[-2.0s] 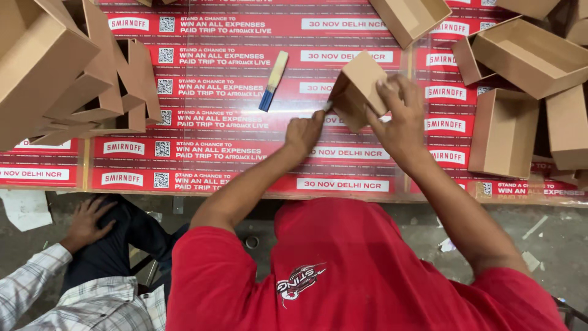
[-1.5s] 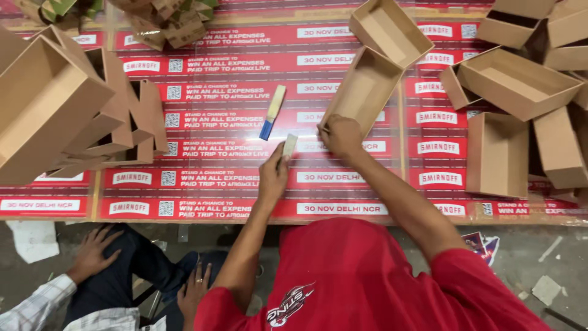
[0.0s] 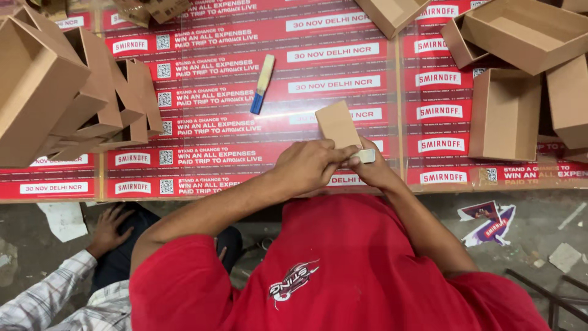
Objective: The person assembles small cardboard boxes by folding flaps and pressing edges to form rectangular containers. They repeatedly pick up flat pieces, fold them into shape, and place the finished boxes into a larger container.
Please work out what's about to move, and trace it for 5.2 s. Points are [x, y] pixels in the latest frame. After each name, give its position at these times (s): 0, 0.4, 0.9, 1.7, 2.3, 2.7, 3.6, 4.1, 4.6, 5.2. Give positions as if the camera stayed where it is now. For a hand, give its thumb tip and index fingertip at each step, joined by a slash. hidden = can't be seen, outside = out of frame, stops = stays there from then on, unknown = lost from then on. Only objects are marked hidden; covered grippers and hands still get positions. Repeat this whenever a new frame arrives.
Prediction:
flat white folding stick: [361, 157] [343, 144] [318, 90] [286, 104] [314, 108] [306, 125] [346, 146] [321, 135] [293, 102] [169, 144]
small open cardboard box: [339, 131] [336, 108] [336, 121] [323, 151] [451, 127] stops
small open cardboard box: [391, 13] [391, 13] [391, 13] [391, 13] [391, 13] [337, 66] [332, 128] [304, 126] [304, 152] [232, 136]
left hand: [332, 161]/[352, 146] [320, 142]/[330, 133] [298, 96]/[307, 92] [287, 118]/[283, 116] [313, 117]/[312, 108] [304, 136]/[304, 121] [318, 142]/[328, 130] [307, 144]/[314, 128] [284, 117]/[284, 101] [176, 158]/[174, 151]
right hand: [352, 157]/[342, 141] [339, 157]/[336, 145] [338, 161]/[340, 140] [345, 197]/[343, 179] [384, 70]/[402, 32] [356, 102]/[355, 97] [342, 151]/[337, 144] [323, 160]/[319, 144] [312, 185]/[304, 148] [247, 185]/[224, 161]

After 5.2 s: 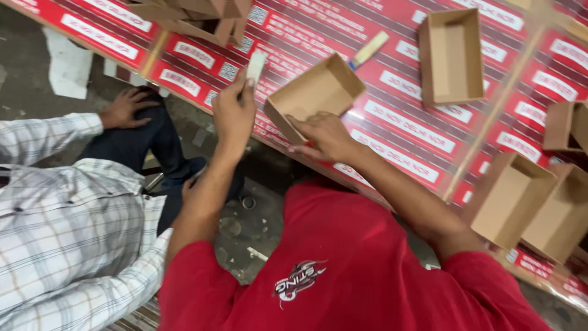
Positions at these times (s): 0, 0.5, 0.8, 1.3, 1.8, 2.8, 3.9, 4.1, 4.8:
flat white folding stick: [254, 70] [252, 100] [367, 113] [388, 106] [409, 169] [415, 163] [309, 83] [293, 87] [290, 105]
small open cardboard box: [314, 97] [291, 81] [291, 81] [291, 81] [291, 81] [291, 81] [291, 81] [281, 82] [266, 85]
small open cardboard box: [452, 57] [452, 57] [420, 80] [392, 131] [403, 141] [399, 164] [350, 108] [326, 99] [312, 92]
left hand: [254, 87]/[254, 79] [254, 108]/[252, 100] [356, 126]/[359, 118] [382, 120]/[380, 115] [384, 156]/[391, 149] [397, 154]/[404, 150] [313, 96]/[302, 93] [297, 102]/[291, 103] [290, 114]/[281, 110]
right hand: [299, 150]/[292, 116] [340, 113]/[355, 79] [422, 114]/[426, 110] [388, 169]/[393, 153] [391, 169]/[393, 156] [383, 190]/[392, 165] [350, 157]/[339, 153] [328, 149]/[315, 142] [311, 130]/[302, 109]

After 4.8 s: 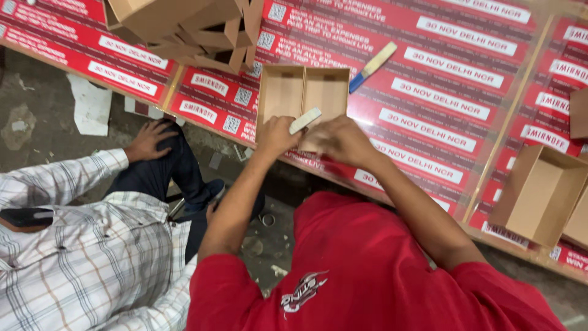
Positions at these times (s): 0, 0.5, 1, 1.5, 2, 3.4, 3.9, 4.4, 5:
flat white folding stick: [305, 120] [308, 108] [292, 114] [372, 106] [436, 141] [467, 149] [480, 153] [496, 111] [472, 181]
cream tool with blue end: [373, 67] [375, 68] [385, 71] stops
small open cardboard box: hidden hidden outside [455, 38] [438, 134] [475, 154] [489, 173] [478, 170] [484, 153]
left hand: [306, 129]/[296, 126] [299, 119]/[295, 116] [299, 120]/[287, 107] [369, 131]/[369, 109] [426, 157]/[442, 139] [453, 148]/[479, 138] [462, 153]/[484, 146] [477, 122]/[507, 115] [465, 178]/[481, 174]
right hand: [329, 142]/[318, 124] [359, 88]/[353, 72] [424, 80]/[438, 61] [451, 60]/[446, 57] [435, 168]/[429, 160] [446, 184]/[441, 173] [445, 191]/[461, 171] [461, 188]/[466, 171] [473, 185]/[472, 171]

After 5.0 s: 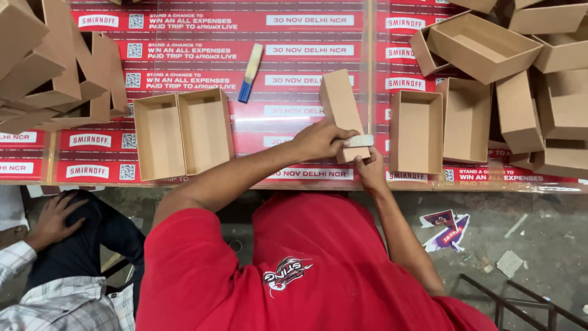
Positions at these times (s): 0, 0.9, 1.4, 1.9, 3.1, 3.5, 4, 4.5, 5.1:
flat white folding stick: [356, 142] [261, 131] [270, 130] [263, 129] [269, 134] stops
small open cardboard box: [417, 132] [417, 132] [411, 124] [319, 107] [219, 110] [220, 116] [197, 120] stops
small open cardboard box: [345, 115] [293, 107] [283, 122] [276, 121] [174, 133] [176, 136] [148, 138] stops
small open cardboard box: [467, 120] [467, 120] [467, 120] [467, 120] [467, 120] [467, 120] [467, 120] [413, 140] [379, 124]
left hand: [346, 141]/[358, 133] [274, 132]/[262, 133] [267, 146]/[260, 139] [259, 146]/[253, 135] [112, 165]/[129, 167] [109, 169]/[126, 171] [116, 155]/[115, 149] [404, 113]/[402, 99] [309, 154]/[316, 153]
right hand: [352, 145]/[351, 133] [300, 161]/[295, 140] [378, 126]/[380, 126] [282, 123]/[298, 114] [201, 138]/[202, 129] [196, 142]/[200, 133] [263, 118]/[278, 98] [395, 149]/[396, 144] [360, 140]/[361, 136]

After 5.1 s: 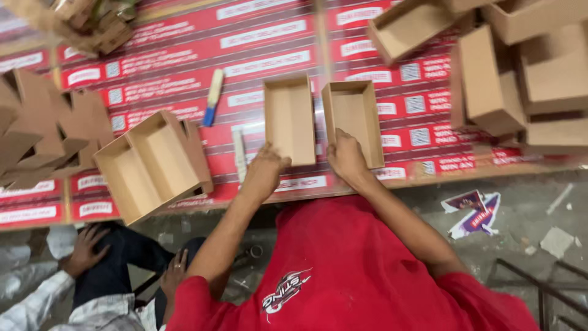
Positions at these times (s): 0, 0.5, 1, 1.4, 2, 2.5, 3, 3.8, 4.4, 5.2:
small open cardboard box: [354, 123] [329, 124] [334, 116] [212, 109] [154, 137] [162, 142] [150, 148] stops
small open cardboard box: [289, 120] [279, 132] [281, 126] [153, 156] [114, 178] [117, 179] [111, 184] stops
small open cardboard box: [412, 28] [412, 28] [412, 28] [412, 28] [412, 28] [412, 28] [418, 23] [265, 110] [273, 118] [270, 100]
small open cardboard box: [491, 80] [491, 80] [491, 80] hidden hidden hidden [486, 71] [319, 101] [319, 115] [334, 88]
left hand: [282, 166]/[290, 164] [278, 178]/[284, 170] [311, 116]/[302, 108] [187, 138]/[167, 127] [143, 157]/[122, 149] [144, 158]/[121, 150] [376, 72]/[385, 49] [287, 151]/[288, 147] [291, 163]/[294, 161] [290, 108]/[283, 98]
right hand: [334, 144]/[336, 140] [299, 144]/[308, 139] [356, 122]/[361, 111] [381, 114]/[379, 101] [351, 136]/[350, 115] [359, 141]/[359, 117] [479, 107]/[519, 66] [323, 149]/[309, 129] [314, 159]/[296, 142] [385, 135]/[394, 107]

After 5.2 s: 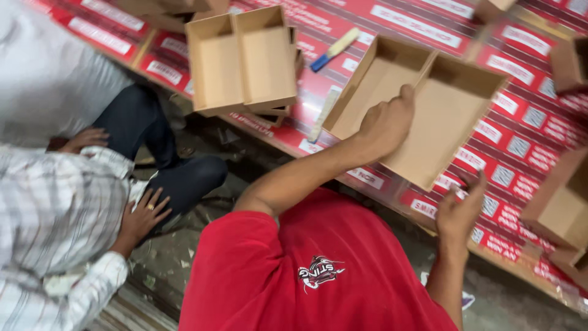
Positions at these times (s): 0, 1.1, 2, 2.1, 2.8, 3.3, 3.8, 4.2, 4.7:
small open cardboard box: [377, 92] [198, 48] [198, 49] [198, 49] [198, 49] [198, 49] [198, 49] [198, 49] hidden
small open cardboard box: [445, 120] [258, 59] [261, 61] [261, 61] [261, 61] [261, 61] [261, 61] hidden hidden
small open cardboard box: [562, 202] [586, 204] [438, 145] [436, 141] [432, 141] [421, 141] [426, 139] [399, 58] [258, 35]
small open cardboard box: hidden hidden outside outside [363, 116] [370, 124] [375, 119] [280, 51] [192, 44]
left hand: [397, 110]/[397, 97] [260, 42]/[248, 11] outside outside [355, 162]/[360, 161] [356, 168]/[361, 168] [395, 138]/[394, 125] [327, 69]/[327, 43] [229, 51]/[215, 31]
right hand: [453, 187]/[481, 169] [523, 197]/[549, 195] [387, 168]/[388, 167] [386, 176]/[386, 175] [389, 186]/[396, 166] [385, 178]/[386, 151] [432, 184]/[460, 165] [487, 187]/[520, 174] [464, 186]/[493, 172]

